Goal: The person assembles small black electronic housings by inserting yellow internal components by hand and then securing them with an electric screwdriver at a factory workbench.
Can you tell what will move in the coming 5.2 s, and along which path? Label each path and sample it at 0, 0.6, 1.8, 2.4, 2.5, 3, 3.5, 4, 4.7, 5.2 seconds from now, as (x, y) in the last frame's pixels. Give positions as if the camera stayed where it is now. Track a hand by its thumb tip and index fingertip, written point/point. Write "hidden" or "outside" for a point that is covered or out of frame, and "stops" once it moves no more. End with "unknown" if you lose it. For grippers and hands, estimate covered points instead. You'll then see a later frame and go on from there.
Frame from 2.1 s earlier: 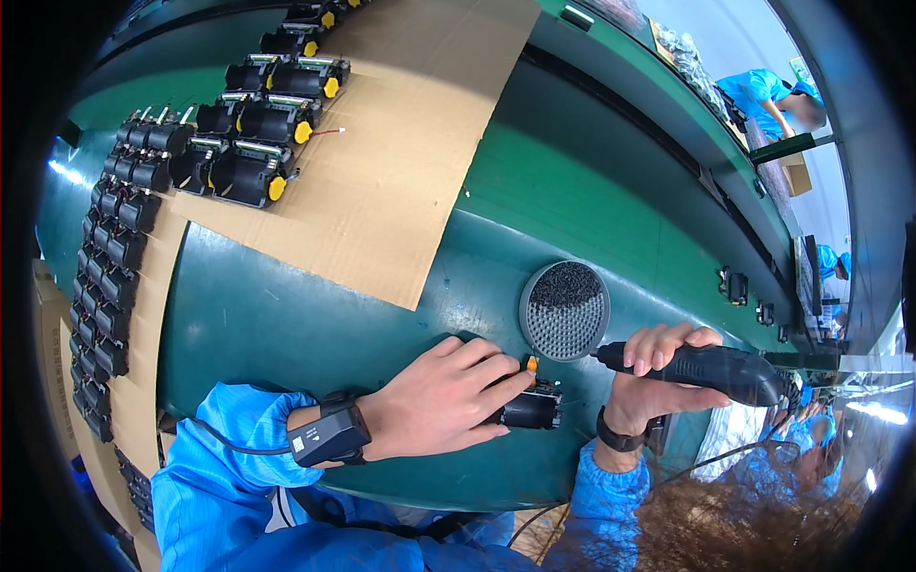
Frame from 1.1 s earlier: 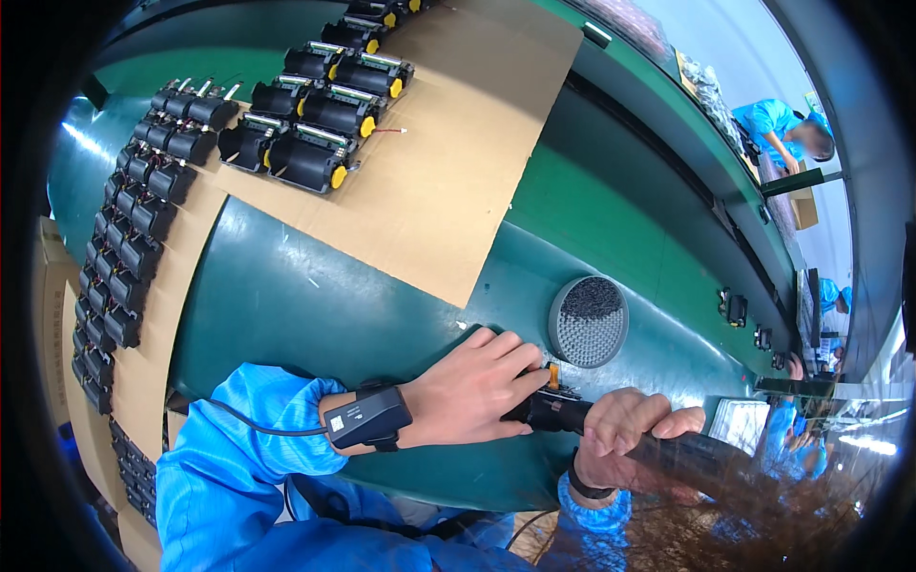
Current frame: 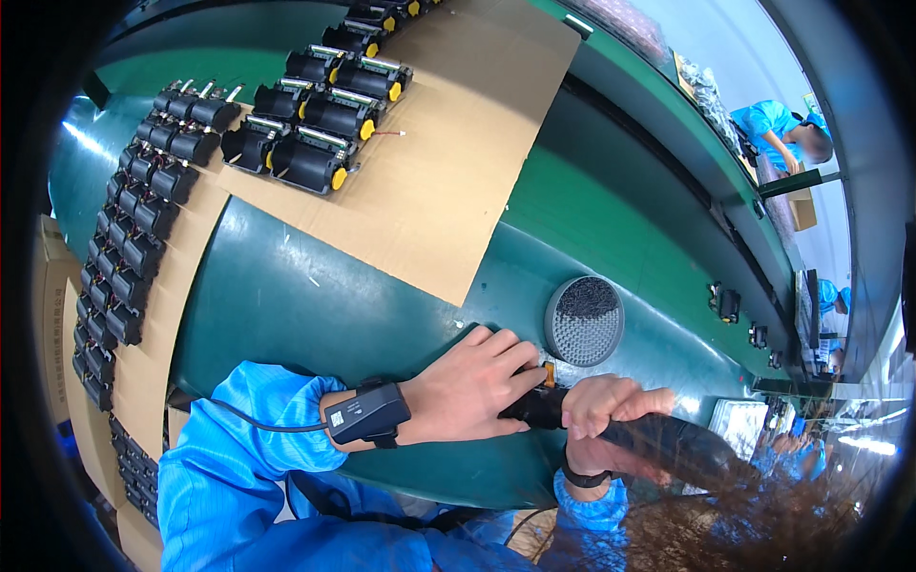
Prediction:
black electric screwdriver: (661, 440) (717, 429) hidden hidden hidden hidden (740, 454) (758, 446) (687, 395) (690, 402)
black housing with yellow gear: (540, 408) (542, 406) (462, 379) (130, 405) (127, 388) (120, 361) stops
black housing with yellow gear: (728, 305) (728, 305) (728, 305) (728, 305) (728, 305) (728, 305) (728, 305) (728, 305) (726, 280) (683, 345)
small component with yellow ribbon cable: (714, 296) (714, 296) (714, 296) (714, 296) (714, 296) (714, 296) (714, 296) (714, 296) (680, 269) (662, 255)
left hand: (520, 424)/(539, 372) (509, 420)/(539, 374) (437, 392)/(472, 367) (145, 399)/(118, 375) (145, 385)/(119, 364) (138, 357)/(113, 338) (396, 414)/(407, 373) (672, 284)/(691, 261) (705, 288)/(695, 245) (627, 257)/(634, 250)
right hand: (666, 493)/(630, 405) (740, 447)/(723, 396) (729, 421)/(715, 380) (729, 399)/(713, 360) (728, 398)/(712, 360) (724, 397)/(707, 360) (722, 439)/(709, 391) (724, 447)/(711, 395) (679, 361)/(664, 389) (649, 257)/(668, 246)

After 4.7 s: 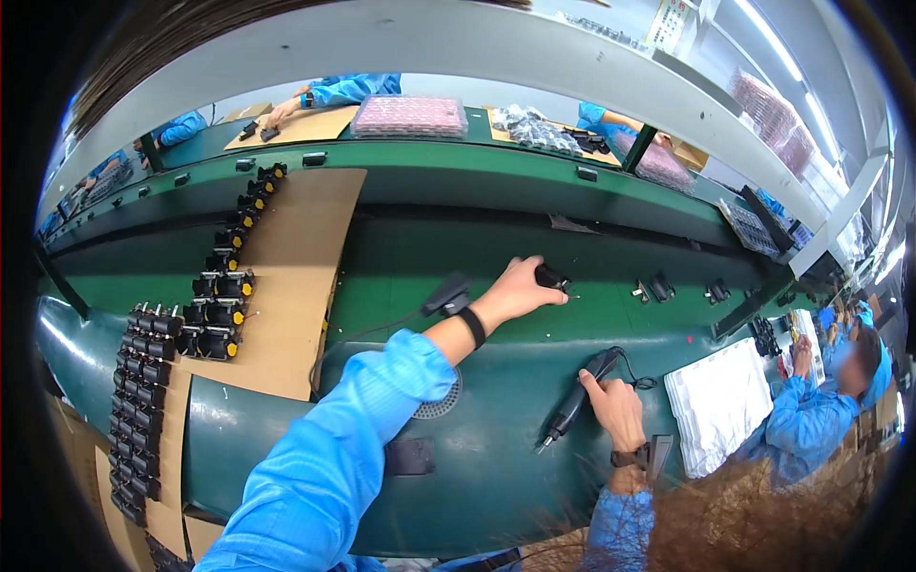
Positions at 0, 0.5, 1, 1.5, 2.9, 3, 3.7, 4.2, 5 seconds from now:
black electric screwdriver: (578, 396) (549, 403) stops
black housing with yellow gear: (550, 277) (406, 356) (362, 401) (364, 396) (379, 418) (388, 424) (397, 427) (324, 397) (247, 259)
small component with yellow ribbon cable: (523, 294) (514, 294) (520, 300) (497, 292) (391, 415) (382, 407) (393, 417) (314, 372) (250, 249)
left hand: (561, 294)/(540, 265) (398, 322)/(420, 312) (366, 394)/(378, 375) (346, 385)/(377, 369) (397, 436)/(386, 386) (377, 416)/(395, 400) (385, 430)/(397, 409) (319, 374)/(347, 377) (337, 389)/(351, 371)
right hand: (585, 369)/(597, 400) (508, 301)/(522, 281) (539, 284)/(536, 284) (510, 288)/(513, 263) (413, 423)/(431, 393) (403, 422)/(414, 381) (424, 427)/(427, 379) (380, 415)/(350, 372) (262, 261)/(275, 241)

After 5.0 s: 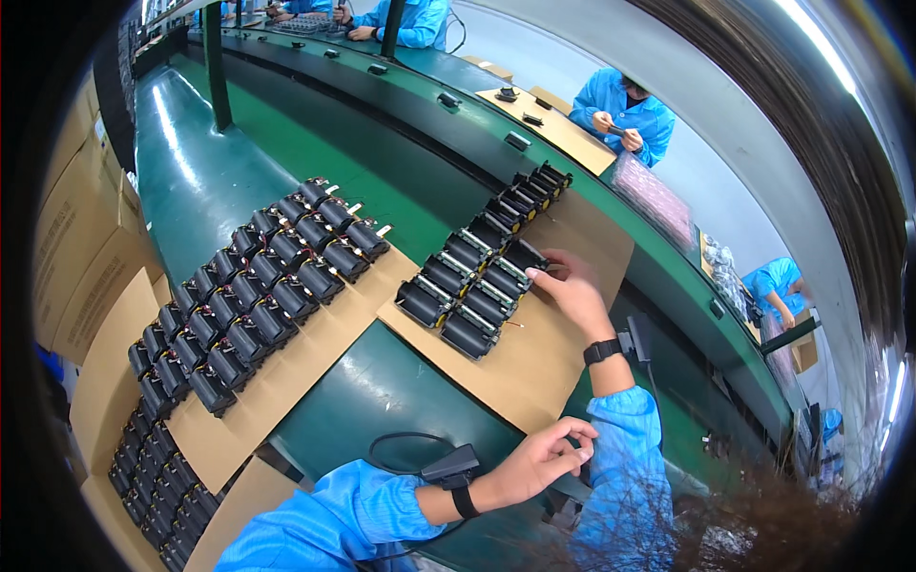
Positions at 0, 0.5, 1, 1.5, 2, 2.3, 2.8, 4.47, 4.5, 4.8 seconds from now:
black housing with yellow gear: (730, 454) (730, 454) (717, 446) (699, 427) (613, 468) (607, 460) (601, 462) (604, 475) stops
small component with yellow ribbon cable: (716, 449) (716, 449) (716, 449) (716, 449) (716, 449) (716, 449) (688, 426) (589, 471) stops
left hand: (587, 450)/(596, 436) (579, 486)/(598, 473) outside outside (592, 458)/(602, 457) (583, 456)/(597, 441) (579, 462)/(591, 443) (587, 489)/(605, 445) (587, 491)/(606, 446) (589, 499)/(609, 456)
right hand: (531, 268)/(542, 252) (671, 365)/(673, 360) (710, 449)/(724, 440) (678, 439)/(708, 405) (614, 497)/(644, 439) (697, 441)/(710, 432) (688, 434)/(696, 430) (598, 483)/(627, 465) stops

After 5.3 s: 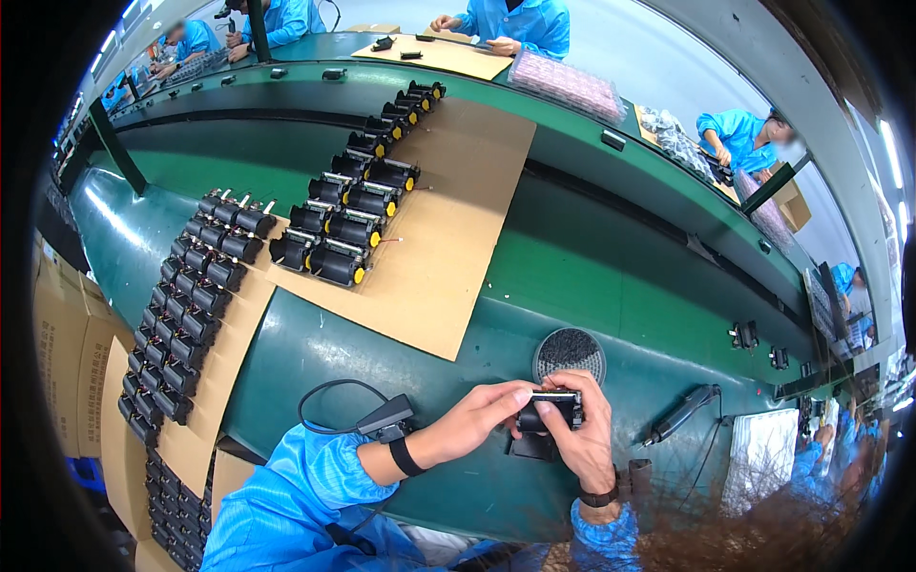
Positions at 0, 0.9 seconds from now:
black housing with yellow gear: (550, 413) (526, 358)
small component with yellow ribbon cable: (552, 396) (477, 328)
left hand: (526, 387)/(548, 389) (489, 327)/(527, 325)
right hand: (541, 403)/(552, 376) (547, 384)/(541, 328)

